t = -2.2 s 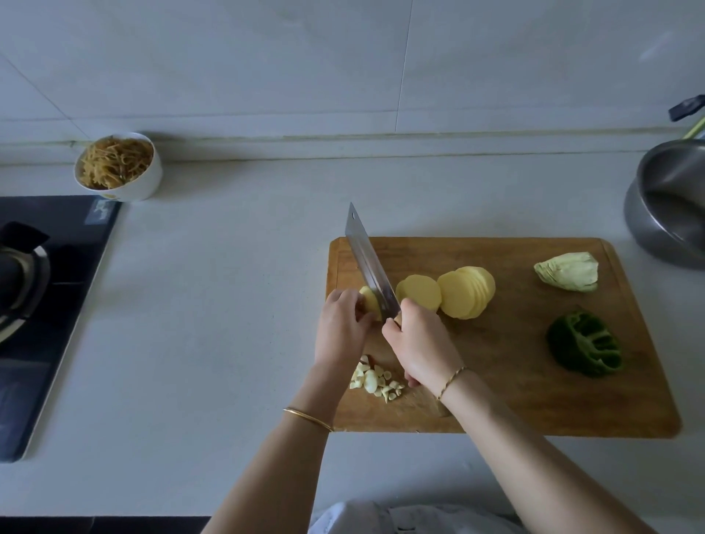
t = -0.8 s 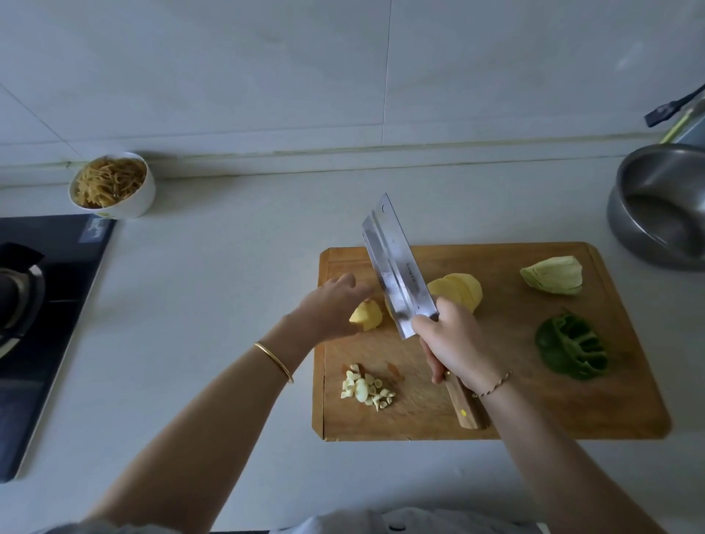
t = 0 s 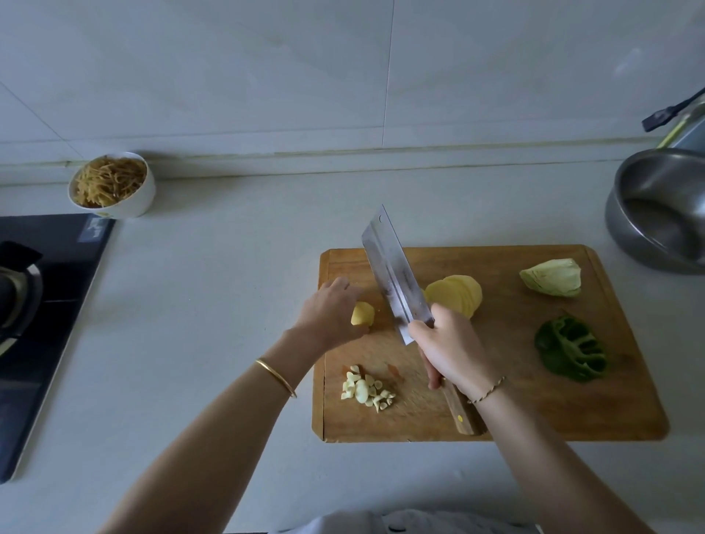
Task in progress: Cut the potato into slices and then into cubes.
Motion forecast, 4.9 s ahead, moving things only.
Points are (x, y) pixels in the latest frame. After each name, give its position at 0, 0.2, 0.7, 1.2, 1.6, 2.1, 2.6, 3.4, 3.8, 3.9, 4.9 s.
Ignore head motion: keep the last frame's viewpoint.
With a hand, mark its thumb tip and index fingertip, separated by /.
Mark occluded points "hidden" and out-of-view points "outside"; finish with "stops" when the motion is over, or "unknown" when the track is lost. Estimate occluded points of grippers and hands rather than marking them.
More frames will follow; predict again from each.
cleaver with wooden handle: (401, 291) (391, 292) (371, 293) (366, 293) (380, 289) (363, 295) (355, 295) (423, 283) (435, 282) (436, 283) (467, 287)
small potato end piece: (361, 314) (358, 315) (354, 315) (351, 317) (351, 317) (349, 320) (346, 321) (361, 303) (362, 289) stops
stack of potato slices: (404, 299) (404, 299) (404, 299) (404, 299) (404, 299) (404, 299) (404, 299) (404, 299) (404, 299) (404, 299) (428, 311)
left hand: (371, 320)/(360, 293) (363, 324)/(348, 298) (355, 325)/(347, 311) (355, 325)/(349, 310) (354, 326)/(344, 312) (346, 328)/(343, 323) (345, 326)/(343, 327) (368, 331)/(364, 306) (366, 313)/(363, 285) (368, 323)/(361, 283) (406, 329)/(420, 280)
right hand: (413, 324)/(424, 339) (404, 318)/(413, 337) (393, 312)/(394, 313) (388, 320)/(383, 323) (402, 321)/(404, 335) (382, 321)/(378, 322) (377, 328)/(373, 326) (442, 324)/(449, 346) (454, 327)/(462, 343) (454, 326)/(458, 340) (484, 326)/(486, 340)

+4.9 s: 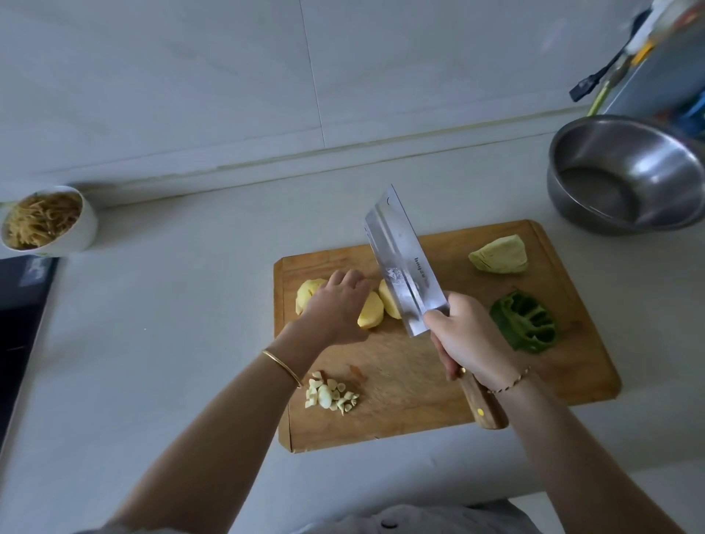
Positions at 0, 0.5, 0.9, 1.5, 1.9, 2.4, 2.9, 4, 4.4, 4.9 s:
cleaver with wooden handle: (410, 279) (405, 281) (379, 286) (369, 291) (366, 287) (373, 286) (370, 293) (390, 281) (418, 268) (416, 264)
stack of potato slices: (369, 309) (366, 313) (361, 313) (359, 313) (356, 312) (358, 314) (356, 316) (362, 313) stops
left hand: (365, 327)/(374, 276) (349, 324)/(370, 276) (371, 326)/(345, 294) (369, 324)/(350, 311) (367, 325)/(351, 309) (368, 327)/(349, 308) (356, 327)/(346, 315) (343, 322)/(343, 302) (350, 312)/(384, 291) (351, 333)/(373, 295)
right hand: (431, 315)/(434, 329) (420, 316)/(421, 329) (396, 306)/(396, 297) (389, 308)/(392, 301) (386, 314)/(393, 317) (398, 310)/(400, 318) (393, 313)/(404, 328) (408, 313)/(412, 320) (431, 306)/(442, 318) (428, 301)/(435, 312)

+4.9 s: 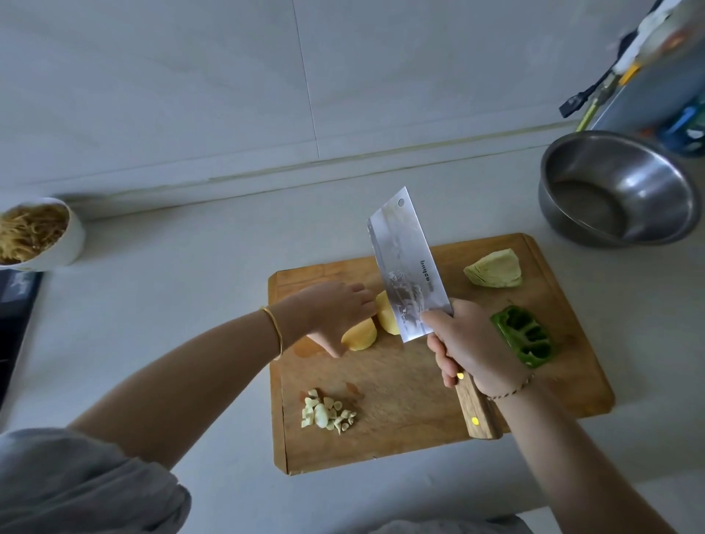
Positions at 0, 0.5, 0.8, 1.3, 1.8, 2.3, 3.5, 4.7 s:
cleaver with wooden handle: (414, 283) (386, 293) (372, 298) (362, 296) (361, 296) (352, 299) (349, 301) (434, 285)
stack of potato slices: (359, 333) (361, 321) (358, 321) (358, 323) (351, 326) (348, 325) (346, 326) (360, 317)
left hand: (347, 349)/(370, 310) (374, 334)/(348, 296) (360, 341)/(349, 315) (358, 351)/(351, 323) (348, 336)/(337, 317) (345, 341)/(342, 330) (339, 335)/(342, 331) (374, 314)/(372, 312)
right hand: (426, 320)/(433, 332) (404, 319)/(404, 336) (390, 320)/(392, 320) (381, 328)/(386, 345) (382, 318)/(386, 315) (373, 329)/(377, 340) (371, 332)/(373, 337) (444, 321)/(444, 338)

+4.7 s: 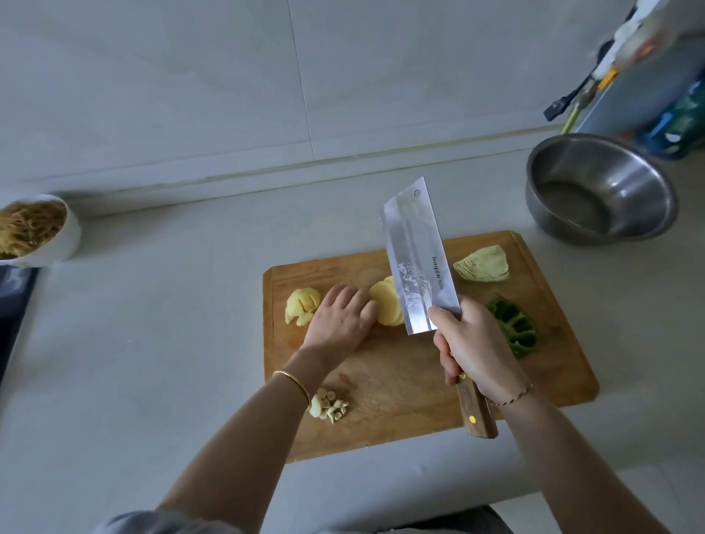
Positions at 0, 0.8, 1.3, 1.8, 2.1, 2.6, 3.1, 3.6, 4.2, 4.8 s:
cleaver with wooden handle: (423, 275) (447, 261) (389, 291) (417, 285) (416, 286) (388, 275) (408, 270) (399, 291) (384, 290) (380, 292)
stack of potato slices: (352, 309) (324, 309) stops
stack of potato slices: (387, 302) (398, 299) (353, 328) (386, 308) (387, 309) (382, 317) stops
left hand: (366, 308)/(365, 306) (402, 325)/(388, 287) (356, 337)/(340, 310) (380, 313)/(367, 281) (392, 321)/(370, 283) (377, 336)/(368, 311) (393, 336)/(369, 292) (390, 333)/(369, 308) (387, 332)/(373, 315) (385, 335)/(374, 320)
right hand: (432, 310)/(432, 326) (454, 295)/(461, 312) (406, 315)/(418, 332) (434, 307)/(431, 316) (434, 308)/(435, 323) (410, 296)/(426, 310) (428, 295)/(436, 308) (420, 311)/(417, 312) (405, 313)/(411, 324) (403, 319)/(410, 331)

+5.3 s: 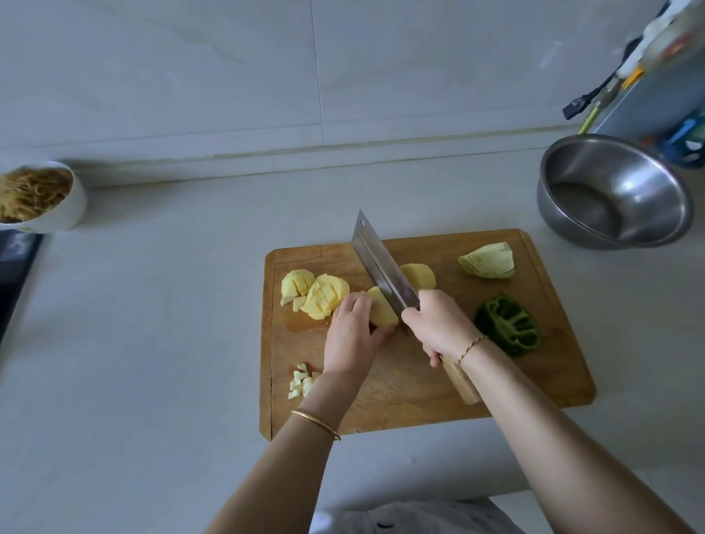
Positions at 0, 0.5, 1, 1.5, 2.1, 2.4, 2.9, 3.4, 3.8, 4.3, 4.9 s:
cleaver with wooden handle: (389, 277) (388, 287) (375, 284) (413, 274) (441, 263) (432, 263) (397, 273) (384, 276) (393, 268) (376, 275) (408, 273)
left hand: (389, 323)/(371, 302) (377, 318)/(365, 303) (374, 321)/(368, 315) (365, 315)/(368, 303) (370, 316)/(404, 288) (383, 325)/(373, 280) (374, 333)/(361, 296) (376, 330)/(362, 293) (363, 328)/(355, 300) (362, 327)/(356, 303) (348, 303)/(345, 285)
right hand: (411, 307)/(411, 298) (409, 313)/(408, 312) (396, 313)/(397, 321) (436, 309)/(441, 317) (453, 308)/(457, 318) (447, 302)/(448, 313) (413, 304)/(414, 314) (398, 309)/(399, 323) (410, 302)/(411, 314) (390, 310)/(390, 319) (424, 309)/(425, 315)

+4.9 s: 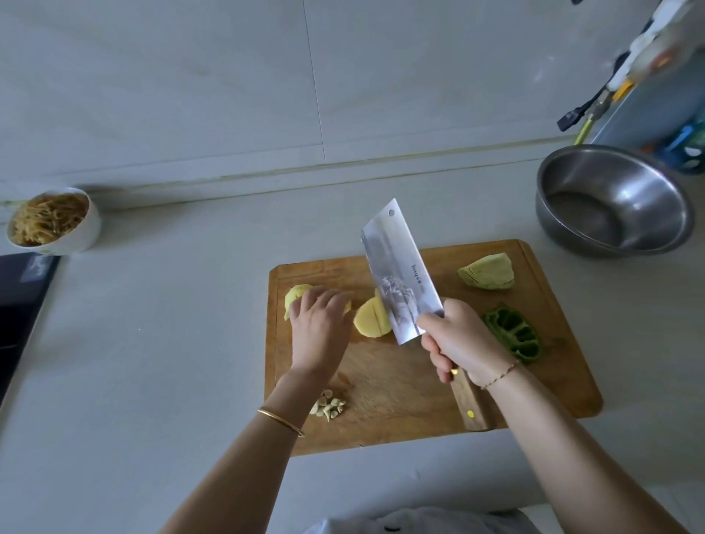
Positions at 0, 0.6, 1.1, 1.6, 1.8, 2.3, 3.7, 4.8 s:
cleaver with wooden handle: (407, 286) (433, 263) (430, 260) (427, 267) (441, 265) (461, 252) (430, 278) (434, 272)
stack of potato slices: (372, 317) (378, 306) (373, 307) (338, 313) stops
left hand: (350, 317)/(347, 299) (418, 324)/(396, 289) (380, 320)/(385, 316) (355, 326)/(357, 316) (389, 324)/(370, 309) (428, 317)/(402, 264) (407, 304)/(384, 275) (406, 292)/(387, 284)
right hand: (423, 321)/(424, 328) (453, 306)/(454, 319) (445, 302)/(441, 310) (441, 306)/(438, 313) (454, 303)/(452, 312) (475, 292)/(481, 304) (444, 305)/(464, 321) (454, 297)/(467, 318)

